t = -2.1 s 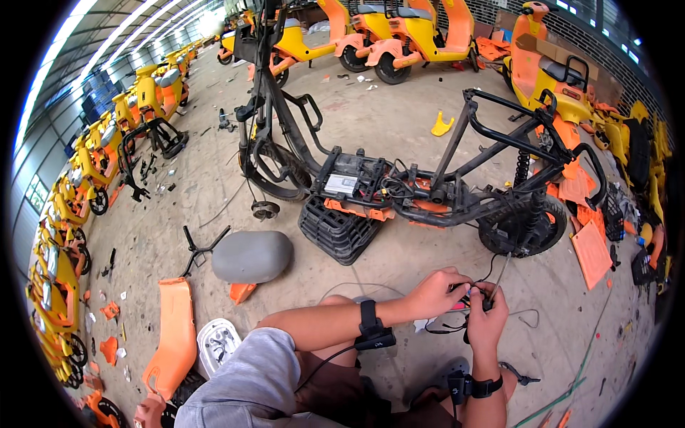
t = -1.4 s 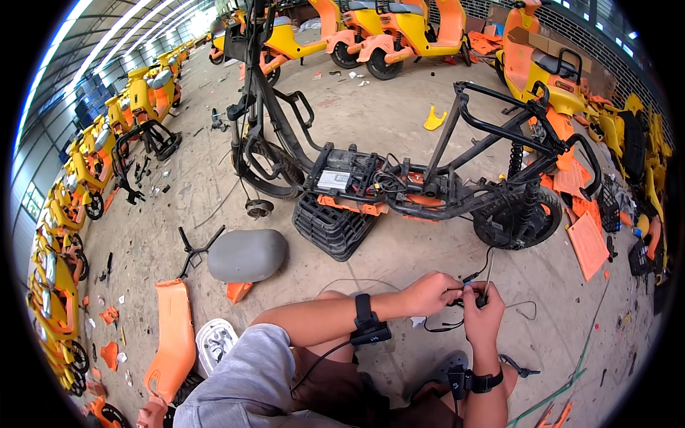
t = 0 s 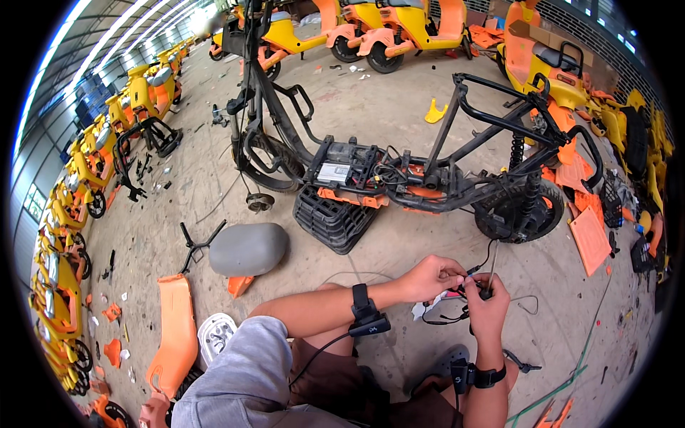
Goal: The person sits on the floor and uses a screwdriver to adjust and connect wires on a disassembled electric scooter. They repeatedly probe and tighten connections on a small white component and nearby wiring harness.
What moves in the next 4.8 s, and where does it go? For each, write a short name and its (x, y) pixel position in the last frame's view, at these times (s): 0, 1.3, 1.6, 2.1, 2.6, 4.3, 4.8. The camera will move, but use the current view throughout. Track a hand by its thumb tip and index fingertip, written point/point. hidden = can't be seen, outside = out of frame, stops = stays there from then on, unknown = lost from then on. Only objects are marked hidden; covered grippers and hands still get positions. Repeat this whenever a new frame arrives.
wiring harness with white component: (439, 303) (446, 300) (448, 299) (451, 299) (453, 298) (446, 298) (441, 302)

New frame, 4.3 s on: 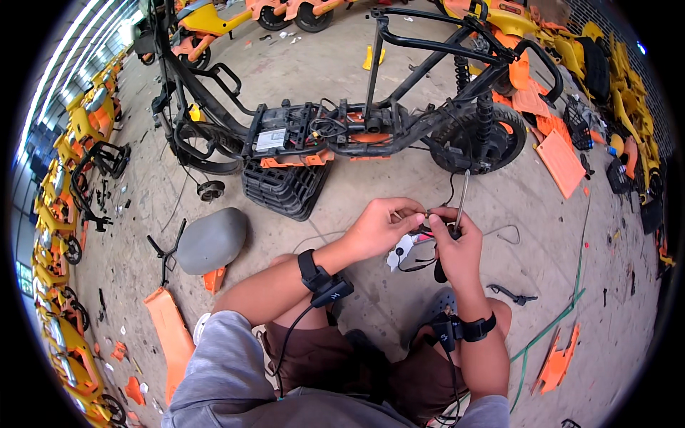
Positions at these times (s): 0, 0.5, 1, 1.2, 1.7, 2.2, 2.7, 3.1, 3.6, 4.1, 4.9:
black-handled screwdriver: (456, 227) (457, 228) (454, 227) (451, 224) (442, 212) (461, 219) (456, 229) (435, 228) (432, 231) stops
wiring harness with white component: (410, 245) (405, 250) (401, 250) (402, 251) (398, 260) (397, 256) (403, 255) (409, 259) stops
left hand: (422, 219)/(423, 216) (426, 220)/(427, 217) (426, 218)/(426, 218) (425, 214)/(425, 220) (416, 207)/(416, 215) (436, 220)/(436, 221) (437, 217)/(437, 220) (421, 219)/(422, 214) (417, 225)/(419, 219) (417, 230)/(416, 227) (420, 234)/(414, 237)
right hand: (434, 218)/(434, 214) (436, 223)/(436, 219) (435, 221)/(436, 217) (435, 219)/(435, 216) (428, 213)/(425, 206) (448, 220)/(445, 216) (447, 224)/(444, 219) (430, 221)/(427, 213) (427, 228)/(426, 221) (432, 228)/(427, 224) (434, 233)/(425, 228)

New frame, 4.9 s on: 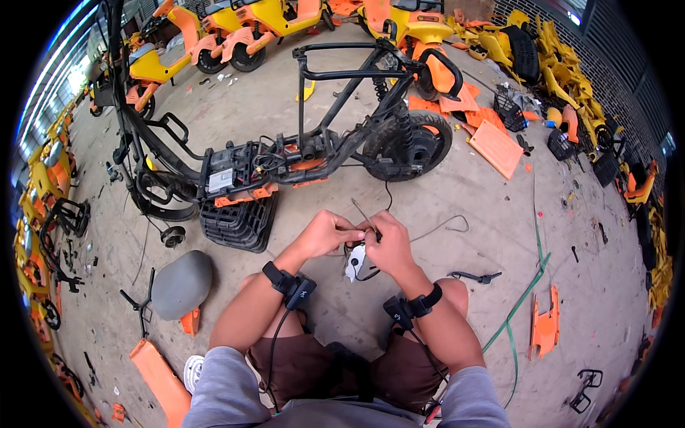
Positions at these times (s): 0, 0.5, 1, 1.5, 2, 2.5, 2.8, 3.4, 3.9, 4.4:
black-handled screwdriver: (375, 230) (378, 225) (395, 222) (388, 221) (386, 207) (371, 219) (372, 218) (377, 222) (370, 220) (352, 215)
left hand: (361, 234)/(357, 238) (360, 223)/(357, 225) (371, 219)/(368, 219) (366, 221)/(367, 221) (364, 219)/(363, 222) (353, 228)/(354, 226) (356, 230)/(355, 229) (361, 240)/(358, 238) (356, 232)/(358, 235) (340, 224)/(339, 224)
right hand: (373, 230)/(364, 228) (371, 223)/(363, 217) (382, 218)/(378, 217) (377, 219)/(374, 216) (374, 210)/(370, 211) (361, 219)/(359, 216) (364, 219)/(363, 218) (368, 227)/(366, 229) (359, 223)/(361, 223) (350, 220)/(351, 217)

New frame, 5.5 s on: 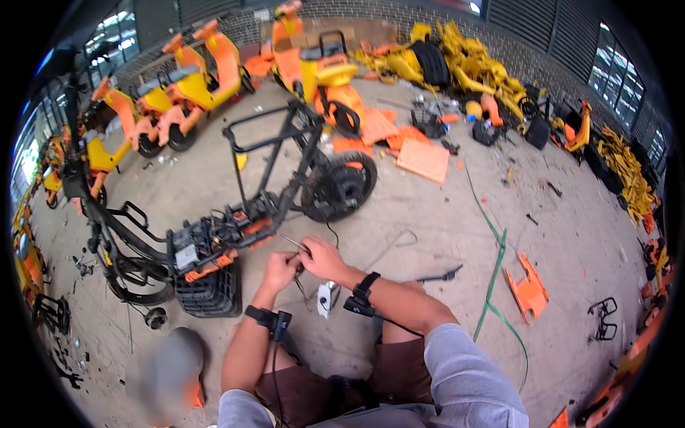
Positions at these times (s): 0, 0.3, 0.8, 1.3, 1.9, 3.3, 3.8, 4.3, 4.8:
black-handled screwdriver: (306, 250) (321, 244) (331, 247) (342, 237) (343, 225) (324, 245) (333, 244) (340, 244) (346, 240)
left hand: (298, 257)/(299, 262) (315, 250)/(316, 251) (315, 258)/(318, 264) (327, 248)/(330, 251) (330, 247)/(332, 245) (316, 254)/(318, 256) (320, 257)/(321, 261) (318, 264)/(321, 258) (322, 259)/(322, 255)
right hand: (302, 250)/(305, 249) (321, 245)/(319, 243) (323, 249)/(322, 246) (326, 238)/(336, 247) (326, 224)/(337, 235) (317, 247)/(319, 239) (320, 249)/(323, 246) (322, 249)/(327, 251) (329, 252)/(330, 249)

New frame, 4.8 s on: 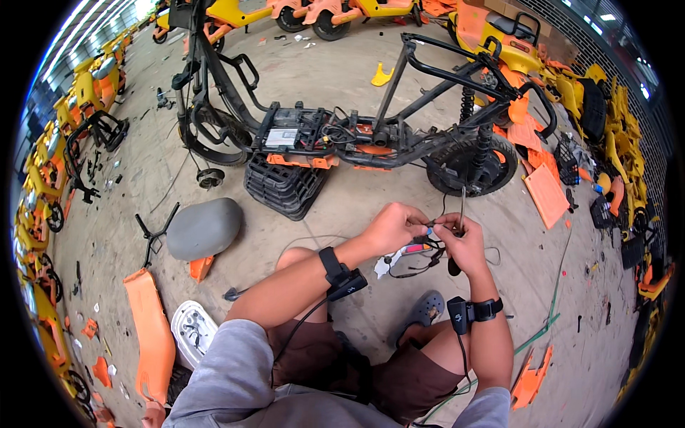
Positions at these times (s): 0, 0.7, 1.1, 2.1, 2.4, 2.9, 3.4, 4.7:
black-handled screwdriver: (460, 228) (449, 233) (443, 236) (434, 230) (437, 231) (436, 228) (443, 225) (447, 224)
wiring harness with white component: (405, 253) (401, 259) (409, 259) (416, 263) (416, 262) (417, 261) stops
left hand: (425, 230)/(426, 225) (417, 239)/(421, 234) (416, 239)/(416, 233) (405, 237)/(406, 233) (408, 235)/(408, 223) (407, 234)/(406, 222) (413, 227)/(414, 215) (417, 228)/(416, 220)
right hand: (437, 228)/(438, 225) (429, 236)/(430, 235) (424, 235)/(425, 234) (416, 235)/(415, 233) (417, 234)/(413, 234) (415, 226)/(411, 224) (423, 219)/(416, 221) (428, 222)/(426, 224)

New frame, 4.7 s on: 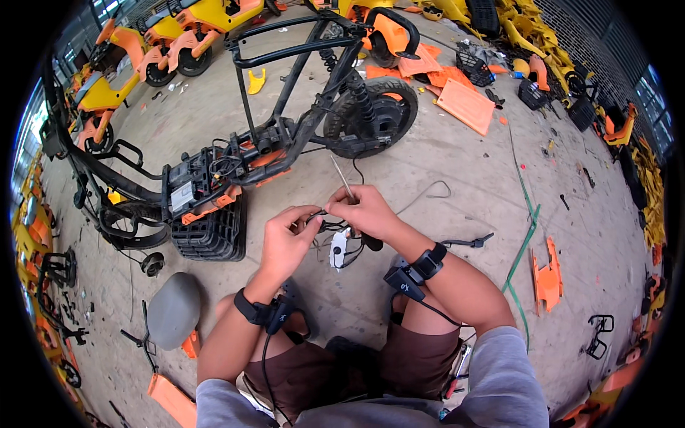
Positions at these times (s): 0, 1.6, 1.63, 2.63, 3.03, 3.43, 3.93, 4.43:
black-handled screwdriver: (352, 198) (345, 210) (345, 210) (346, 211) (347, 213) stops
left hand: (321, 219)/(319, 211) (323, 231)/(320, 225) (323, 231)/(320, 225) (329, 236)/(326, 233) (331, 239)/(327, 238) (332, 246)/(327, 242) stops
right hand: (330, 207)/(332, 209) (328, 221)/(329, 222) (328, 221)/(329, 222) (333, 223)/(331, 220) (332, 225)/(331, 223) (333, 231)/(331, 229) stops

